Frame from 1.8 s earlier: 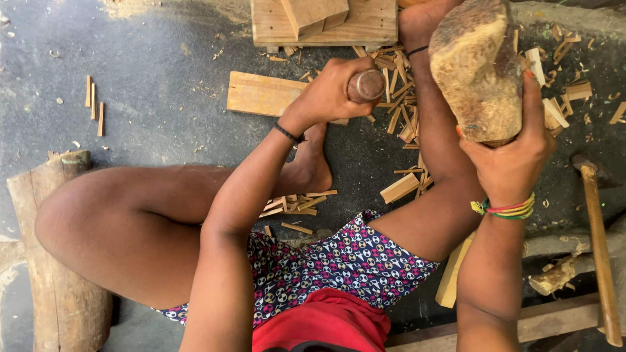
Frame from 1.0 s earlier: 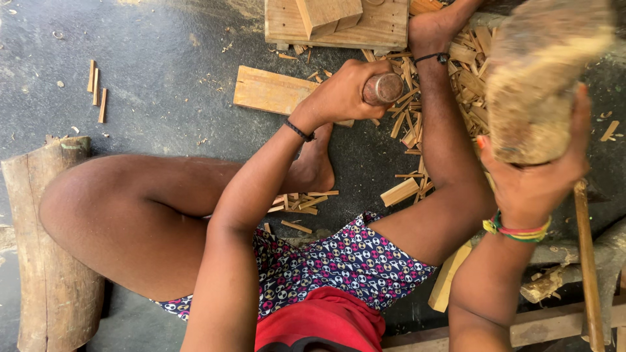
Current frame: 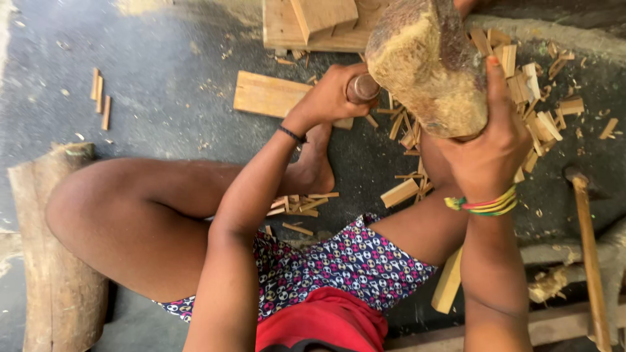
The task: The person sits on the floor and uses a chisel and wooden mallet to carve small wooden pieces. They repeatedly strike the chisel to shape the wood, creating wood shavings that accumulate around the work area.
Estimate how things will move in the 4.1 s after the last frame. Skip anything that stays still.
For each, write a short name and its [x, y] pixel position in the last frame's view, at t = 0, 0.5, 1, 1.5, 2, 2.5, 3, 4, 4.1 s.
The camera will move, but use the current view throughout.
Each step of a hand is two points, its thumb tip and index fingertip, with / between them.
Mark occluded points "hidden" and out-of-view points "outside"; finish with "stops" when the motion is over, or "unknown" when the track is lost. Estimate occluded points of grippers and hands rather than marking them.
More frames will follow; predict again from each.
chisel with round wooden handle: [363, 88] [358, 92] [360, 97] [363, 101] [360, 96] [356, 90] [380, 93] [250, 30] [257, 30]
wooden mallet: [430, 70] [446, 74] [407, 69] [419, 74] [413, 101] [446, 113] [412, 115] [385, 87] [381, 99]
left hand: [370, 108]/[374, 84] [364, 111]/[367, 89] [367, 116]/[368, 95] [364, 119]/[369, 95] [355, 122]/[358, 104] [372, 108]/[359, 93] [402, 110]/[388, 91] [283, 22]/[274, 29] [288, 23]/[277, 28]
right hand: [421, 118]/[486, 70] [423, 120]/[493, 68] [403, 117]/[467, 64] [412, 121]/[467, 74] [400, 134]/[428, 72] [413, 135]/[447, 99] [393, 128]/[414, 101] [378, 121]/[385, 96] [372, 115]/[375, 94]

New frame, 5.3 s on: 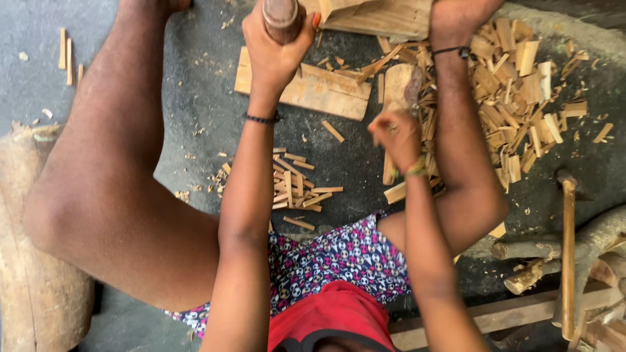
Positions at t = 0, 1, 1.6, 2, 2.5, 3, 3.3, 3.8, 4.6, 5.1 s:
chisel with round wooden handle: [282, 18] [291, 26] [284, 23] [278, 20] [290, 23] [279, 11] [279, 15] [286, 27] [308, 42] [333, 73]
thin wooden stick: [333, 131] [318, 132] hidden hidden hidden hidden hidden hidden hidden hidden
left hand: [318, 15]/[298, 19] [322, 25]/[297, 27] [315, 21]/[293, 23] [311, 19]/[292, 21] [321, 22]/[299, 24] [311, 8]/[291, 9] [313, 11]/[288, 13] [321, 22]/[296, 19] [347, 50]/[324, 43] [370, 77]/[346, 65]
right hand: [372, 129]/[375, 129] [317, 138]/[323, 139] [372, 81]/[368, 64] [379, 109]/[382, 108] [368, 97]/[376, 86] [374, 91]/[380, 80] [370, 90]/[382, 84] [317, 160]/[322, 147] [283, 232]/[274, 231] [274, 224]/[273, 224]

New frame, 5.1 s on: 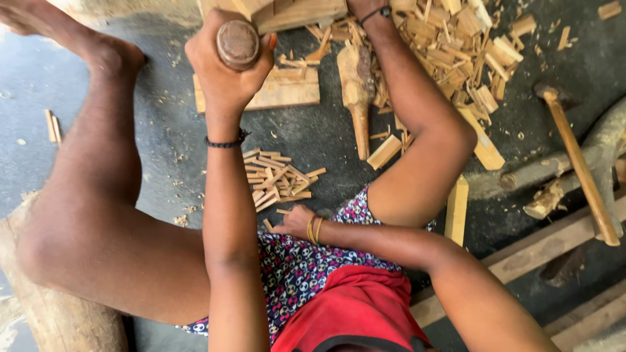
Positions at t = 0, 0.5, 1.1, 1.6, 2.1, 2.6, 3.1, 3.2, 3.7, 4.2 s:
chisel with round wooden handle: [238, 45] [241, 50] [221, 54] [197, 51] [202, 51] [215, 50] [215, 57] [231, 54] [287, 63] [260, 64]
small flat wood piece: hidden hidden hidden [428, 91] [392, 91] [428, 87] [459, 70] [448, 66] [337, 78] [300, 65]
left hand: [270, 38]/[244, 34] [277, 45]/[253, 43] [255, 45]/[232, 41] [231, 40]/[202, 34] [236, 45]/[217, 43] [252, 42]/[232, 37] [267, 48]/[240, 38] [290, 45]/[265, 33] [333, 56]/[310, 51] [303, 57]/[281, 49]
right hand: [284, 228]/[283, 228] [290, 231]/[289, 221] [501, 149]/[497, 150] [422, 101]/[428, 96] [383, 110]/[402, 83] [435, 93]/[438, 84] [475, 82]/[477, 68] [463, 79]/[464, 64] [348, 82]/[345, 71] [305, 73]/[310, 70]

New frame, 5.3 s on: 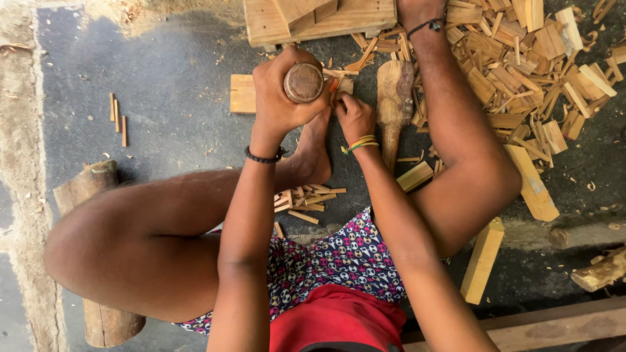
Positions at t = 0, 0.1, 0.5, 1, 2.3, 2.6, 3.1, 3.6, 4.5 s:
chisel with round wooden handle: [304, 83] [311, 82] [320, 60] [357, 52] [369, 48] [362, 42] [377, 46] [389, 52] [370, 55]
wooden mallet: [394, 103] [394, 103] [394, 103] [398, 101] [499, 87] [476, 90] [546, 127] [509, 85] [549, 53]
left hand: [333, 82]/[314, 70] [340, 83]/[319, 69] [358, 63]/[339, 52] [381, 61]/[364, 51] [388, 60]/[371, 43] [382, 57]/[371, 36] [394, 64]/[385, 42] [394, 69]/[387, 43] [386, 78]/[380, 56]
right hand: [337, 100]/[341, 95] [338, 102]/[344, 98] [384, 91]/[389, 88] [385, 126]/[423, 112] [433, 120]/[478, 102] [420, 132]/[458, 115] [496, 126]/[581, 105] [449, 89]/[528, 28] [472, 75]/[530, 14]

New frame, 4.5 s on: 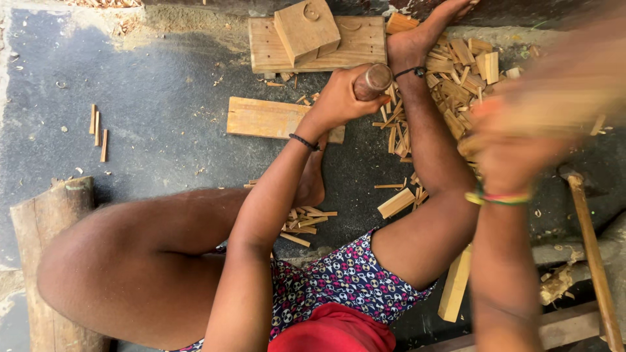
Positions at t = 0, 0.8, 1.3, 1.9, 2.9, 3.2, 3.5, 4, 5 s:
chisel with round wooden handle: [373, 82] [371, 84] [379, 95] [374, 104] [372, 109] [372, 110] [376, 107] hidden hidden
wooden mallet: [558, 98] [579, 118] [568, 134] [586, 116] [400, 116] [570, 88] [530, 91] [401, 115] [409, 116]
left hand: [386, 103]/[381, 84] [385, 101]/[380, 83] [386, 111]/[385, 92] [379, 121]/[384, 94] [373, 126]/[375, 105] [373, 125]/[374, 108] [377, 124]/[377, 105] [375, 128]/[379, 110] [375, 133]/[382, 116]
right hand: [474, 108]/[522, 66] [536, 123]/[599, 107] [534, 124]/[564, 113] [509, 123]/[570, 107] [436, 130]/[455, 95] [480, 131]/[536, 108] [463, 139]/[543, 111] [423, 141]/[461, 108] [428, 148]/[467, 122]

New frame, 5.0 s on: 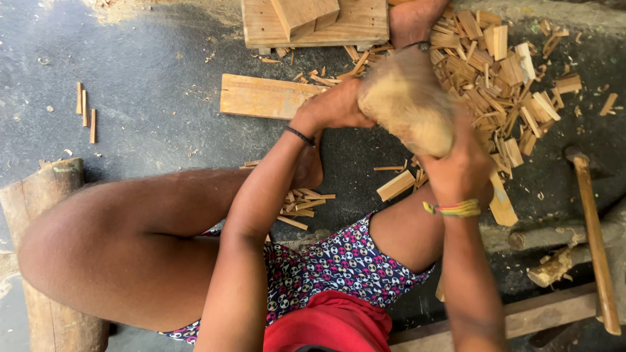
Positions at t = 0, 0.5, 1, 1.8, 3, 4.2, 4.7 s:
chisel with round wooden handle: hidden [371, 105] [365, 102] [360, 99] [293, 69] [376, 90] [376, 59]
wooden mallet: [409, 106] [475, 119] [608, 194] [465, 101] [380, 102] [381, 97] [380, 105]
left hand: [372, 124]/[380, 106] [371, 124]/[378, 105] [368, 123]/[372, 105] [366, 115]/[368, 98] [328, 64]/[313, 63] [382, 106]/[378, 87] [380, 85]/[389, 64]
right hand: [427, 140]/[468, 113] [436, 144]/[484, 126] [557, 159]/outside [415, 145]/[427, 141] [333, 109]/[331, 105] [369, 118]/[389, 105] [372, 118]/[380, 118]

